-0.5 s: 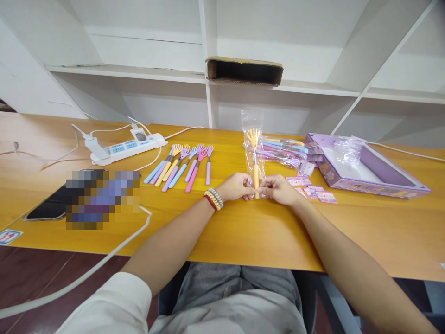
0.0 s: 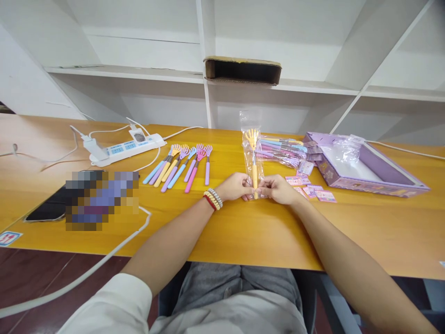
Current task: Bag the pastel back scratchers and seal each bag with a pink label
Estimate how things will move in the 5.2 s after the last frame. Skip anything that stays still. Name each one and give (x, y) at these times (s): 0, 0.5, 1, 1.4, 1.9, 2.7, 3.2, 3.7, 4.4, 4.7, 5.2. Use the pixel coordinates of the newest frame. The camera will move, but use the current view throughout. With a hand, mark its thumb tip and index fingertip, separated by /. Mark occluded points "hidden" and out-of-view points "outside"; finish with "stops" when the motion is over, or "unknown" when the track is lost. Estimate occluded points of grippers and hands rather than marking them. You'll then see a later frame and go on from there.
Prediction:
yellow back scratcher in clear bag: (254, 160) (254, 159) (250, 161) (246, 172) (248, 170) (247, 175) (254, 200) (256, 220) (254, 220) (257, 226) (258, 227)
pink label: hidden hidden hidden hidden hidden (283, 183) (279, 176) (273, 172) (263, 176) (260, 176) (263, 172)
left hand: (259, 192)/(253, 189) (260, 192)/(253, 190) (256, 193)/(255, 190) (254, 193)/(245, 195) (256, 191)/(261, 180) (261, 197)/(255, 194) (266, 230)/(270, 212) (276, 213)/(276, 205) (249, 181)/(247, 172) (256, 184)/(255, 171) (259, 185)/(259, 168)
right hand: (257, 193)/(261, 194) (257, 193)/(262, 193) (258, 192)/(260, 190) (255, 189)/(256, 180) (260, 182)/(260, 179) (279, 182)/(283, 178) (277, 179)/(281, 171) (271, 173)/(275, 179) (266, 179)/(260, 178) (266, 177)/(259, 177) (265, 173)/(263, 177)

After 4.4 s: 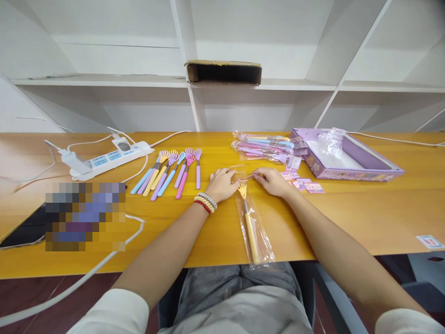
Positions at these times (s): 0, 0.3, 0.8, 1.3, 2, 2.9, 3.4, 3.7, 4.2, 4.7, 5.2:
left hand: (240, 181)/(238, 172) (246, 184)/(245, 171) (249, 184)/(247, 167) (249, 185)/(249, 173) (249, 186)/(249, 169) (245, 180)/(247, 167) (243, 175)/(244, 165) (244, 177)/(244, 164) (242, 178)/(244, 164) (243, 178)/(251, 172) (244, 185)/(253, 172)

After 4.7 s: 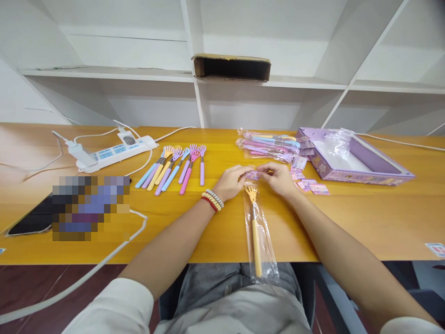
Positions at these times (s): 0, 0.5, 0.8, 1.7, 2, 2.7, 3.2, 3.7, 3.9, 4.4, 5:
yellow back scratcher in clear bag: (254, 225) (256, 224) (256, 225) (258, 224) (258, 225) (257, 224) (256, 220) (255, 220) (256, 220) (254, 216) (254, 215)
left hand: (248, 176)/(256, 170) (248, 183)/(258, 171) (249, 185)/(258, 173) (255, 188)/(253, 168) (255, 188)/(257, 176) (255, 188)/(254, 180) (251, 179)/(250, 171) (248, 179)/(247, 180) (248, 179)/(248, 180) (244, 178)/(245, 180) (244, 177)/(244, 179)
right hand: (259, 173)/(256, 171) (261, 170)/(257, 167) (261, 169)/(257, 167) (263, 182)/(258, 184) (264, 183)/(258, 185) (259, 181)/(257, 168) (258, 180)/(253, 165) (256, 181)/(250, 167) (255, 181)/(250, 168) (258, 179)/(250, 168) (258, 179)/(249, 169)

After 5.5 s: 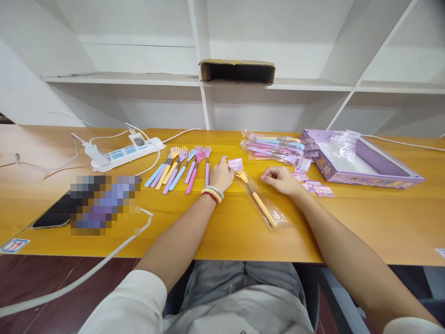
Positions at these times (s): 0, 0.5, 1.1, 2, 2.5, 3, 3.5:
yellow back scratcher in clear bag: (255, 196) (256, 194) (252, 192) (247, 176) (246, 174) (244, 159) (263, 163)
pink label: (236, 164) (236, 163) (235, 161) (246, 151) (246, 149) (246, 128) (277, 131)
left hand: (230, 168)/(228, 157) (254, 185)/(255, 173) (250, 182)/(251, 171) (246, 181)/(242, 188) (258, 198)/(245, 171) (251, 187)/(238, 160) (255, 196)/(253, 178)
right hand: (262, 178)/(266, 181) (290, 225)/(283, 209) (267, 213)/(266, 215) (250, 194)/(253, 195) (249, 193)/(251, 191) (251, 184)/(253, 169) (255, 189)/(254, 187)

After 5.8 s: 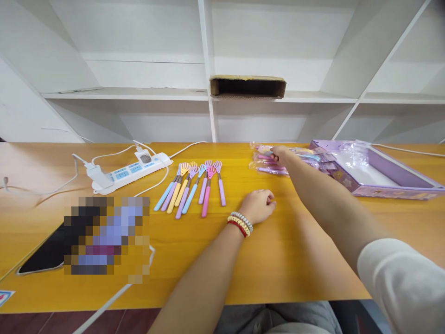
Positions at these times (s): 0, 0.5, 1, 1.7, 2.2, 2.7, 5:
pink label: (318, 191) (318, 191) (318, 191) (309, 193) (300, 195) (301, 195) (308, 196)
purple back scratcher: (220, 182) (220, 182) (220, 182) (220, 182) (220, 182) (220, 178) (233, 180)
left hand: (276, 203)/(274, 201) (274, 203)/(274, 201) (275, 202)/(273, 201) (274, 204)/(272, 202) (268, 200)/(267, 198) (230, 186)/(222, 180) (235, 184)/(230, 183)
right hand: (267, 147)/(271, 150) (277, 153)/(288, 150) (297, 152)/(299, 154) (306, 192)/(313, 192) (298, 189)/(305, 194) (296, 192)/(301, 195) unknown

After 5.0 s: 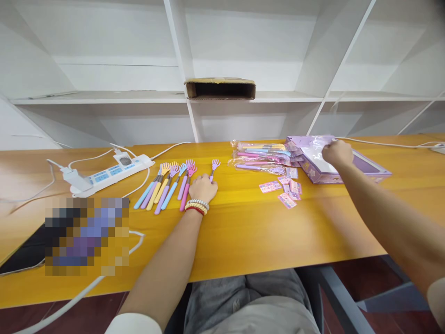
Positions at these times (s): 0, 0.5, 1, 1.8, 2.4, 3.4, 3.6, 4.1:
purple back scratcher: (211, 178) (209, 179) (228, 161) (268, 173) (259, 178) (254, 182) (254, 182) (249, 188)
clear plastic bag: hidden (242, 173) (239, 175) (236, 169) (218, 159) (216, 170) (215, 170) (210, 167)
left hand: (212, 181)/(209, 181) (210, 180)/(205, 182) (226, 174)/(223, 173) (243, 188)/(241, 193) (226, 177)/(220, 174) (236, 184)/(228, 173) (232, 184)/(226, 174) (231, 185)/(223, 171)

